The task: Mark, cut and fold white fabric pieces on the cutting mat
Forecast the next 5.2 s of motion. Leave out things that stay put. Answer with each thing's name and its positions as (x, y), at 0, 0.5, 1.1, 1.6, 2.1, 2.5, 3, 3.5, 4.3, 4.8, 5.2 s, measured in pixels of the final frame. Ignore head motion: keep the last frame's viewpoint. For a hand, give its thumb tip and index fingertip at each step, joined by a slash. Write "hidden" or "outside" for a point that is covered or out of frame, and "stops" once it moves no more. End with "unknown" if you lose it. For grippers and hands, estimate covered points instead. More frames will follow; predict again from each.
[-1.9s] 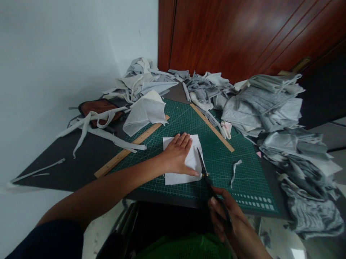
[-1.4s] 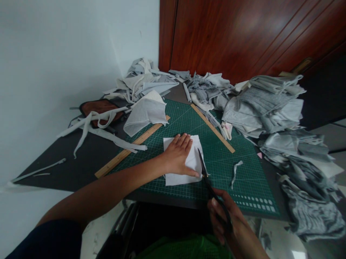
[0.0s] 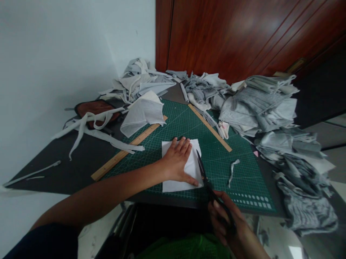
black scissors: (209, 189) (207, 187) (206, 186) (206, 186) (207, 182) (206, 178) (205, 178) (205, 179) (205, 177) (204, 177) (216, 171)
right hand: (215, 199)/(210, 196) (209, 194)/(207, 190) (207, 195)/(206, 189) (207, 194)/(206, 189) (212, 189)/(208, 186) (205, 183)/(205, 181) (205, 182)/(204, 179) (205, 183)/(204, 180) (206, 180)/(204, 178) (206, 181)/(205, 178) (219, 177)/(218, 178)

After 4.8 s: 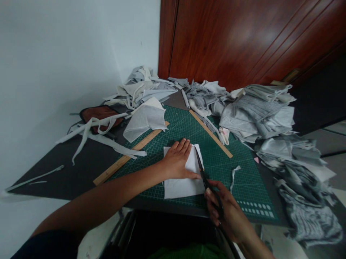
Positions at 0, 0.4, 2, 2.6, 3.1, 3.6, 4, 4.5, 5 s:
white fabric piece: (183, 177) (183, 176) (185, 155) (184, 156) (190, 153) (193, 144) (193, 144) stops
black scissors: (207, 183) (218, 177) hidden (225, 133) (228, 136) stops
tapered white fabric strip: hidden (210, 170) (261, 170) stops
left hand: (200, 179)/(192, 145) (199, 177)/(195, 144) (178, 142)/(182, 136) (178, 140)/(177, 137) (192, 141)/(186, 136) (190, 144)/(191, 136) (191, 147)/(190, 137) (187, 144)/(190, 134) (184, 140)/(185, 137)
right hand: (209, 187)/(207, 185) (221, 183)/(220, 185) unknown

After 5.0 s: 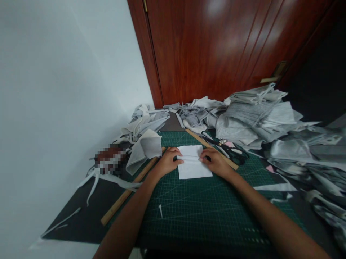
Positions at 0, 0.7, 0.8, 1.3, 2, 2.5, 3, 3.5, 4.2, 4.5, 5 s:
white fabric piece: (193, 162) (197, 162) (197, 164) (194, 165) (201, 174) (193, 157) (195, 156) (197, 156) (198, 155) stops
left hand: (183, 162)/(183, 159) (183, 152)/(184, 155) (183, 154)/(186, 154) (181, 170)/(187, 169) (199, 162)/(195, 161) (183, 148)/(179, 150) (182, 151)/(179, 151) (181, 152)/(183, 152) (182, 152)/(186, 151) (185, 152)/(184, 148) (186, 151)/(184, 151)
right hand: (200, 159)/(200, 160) (206, 153)/(208, 155) (205, 155)/(206, 156) (202, 167)/(201, 167) (196, 166)/(198, 169) (203, 155)/(208, 153) (206, 151)/(211, 151) (207, 151)/(212, 152) (210, 148)/(214, 149) stops

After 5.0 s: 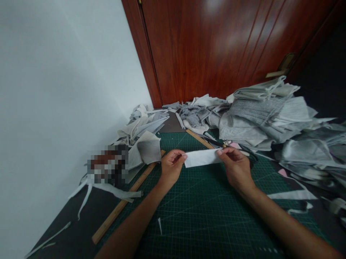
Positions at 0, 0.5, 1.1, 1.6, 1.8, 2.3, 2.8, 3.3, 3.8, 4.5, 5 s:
white fabric piece: (203, 158) (203, 158) (201, 157) (201, 158) (199, 158) (199, 159) (199, 162) (200, 178) (201, 179) (201, 170) (199, 170)
left hand: (187, 156)/(185, 155) (187, 157)/(186, 157) (185, 155)/(183, 155) (185, 154)/(177, 145) (184, 153)/(174, 141) (183, 154)/(172, 139) (184, 155)/(174, 141) (200, 166)/(188, 153) (202, 167)/(194, 161) (199, 169)/(199, 162) (195, 165)/(195, 160)
right hand: (218, 152)/(222, 153) (219, 151)/(223, 152) (219, 151)/(222, 153) (217, 150)/(221, 146) (215, 151)/(216, 149) (213, 152)/(217, 149) (213, 154)/(217, 151) (199, 170)/(203, 171) (201, 169)/(203, 171) (205, 171)/(197, 165) (205, 177)/(199, 164)

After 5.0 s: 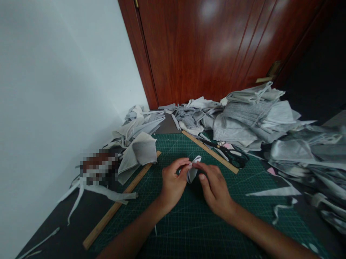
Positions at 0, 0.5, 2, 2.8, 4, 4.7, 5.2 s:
white fabric piece: (194, 170) (196, 179) (203, 171) (202, 173) (200, 187) (189, 164) (191, 164)
left hand: (190, 165)/(190, 160) (195, 169)/(195, 164) (194, 168)/(199, 163) (198, 169)/(194, 160) (204, 180)/(202, 182) (189, 159)/(189, 160) (189, 162)/(189, 162)
right hand: (200, 177)/(194, 164) (197, 171)/(193, 169) (209, 159)/(210, 161) (206, 160)/(206, 164) (196, 171)/(195, 170) (197, 164)/(199, 170) (192, 169)/(200, 176)

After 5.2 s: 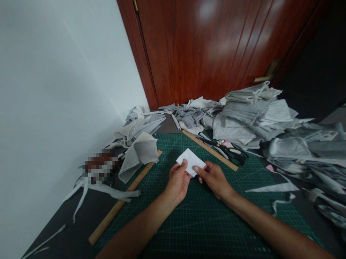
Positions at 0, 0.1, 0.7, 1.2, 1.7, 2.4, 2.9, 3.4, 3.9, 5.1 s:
white fabric piece: (191, 162) (191, 162) (193, 169) (192, 165) (196, 165) (198, 166) (196, 172) (197, 173) (197, 175) (265, 133)
left hand: (189, 159)/(189, 160) (189, 159)/(189, 159) (192, 163)/(193, 162) (195, 165)/(196, 162) (201, 169)/(200, 167) (206, 185)/(199, 155) (203, 170)/(197, 159) (201, 167)/(197, 163) (201, 168)/(197, 166) (191, 159)/(188, 159)
right hand: (193, 167)/(201, 173) (193, 166)/(201, 173) (199, 181)/(191, 162) (197, 168)/(194, 169) (202, 159)/(200, 163) (201, 161)/(202, 162) (199, 168)/(198, 169) (198, 168)/(197, 170) (198, 169)/(197, 171) (273, 130)/(272, 128)

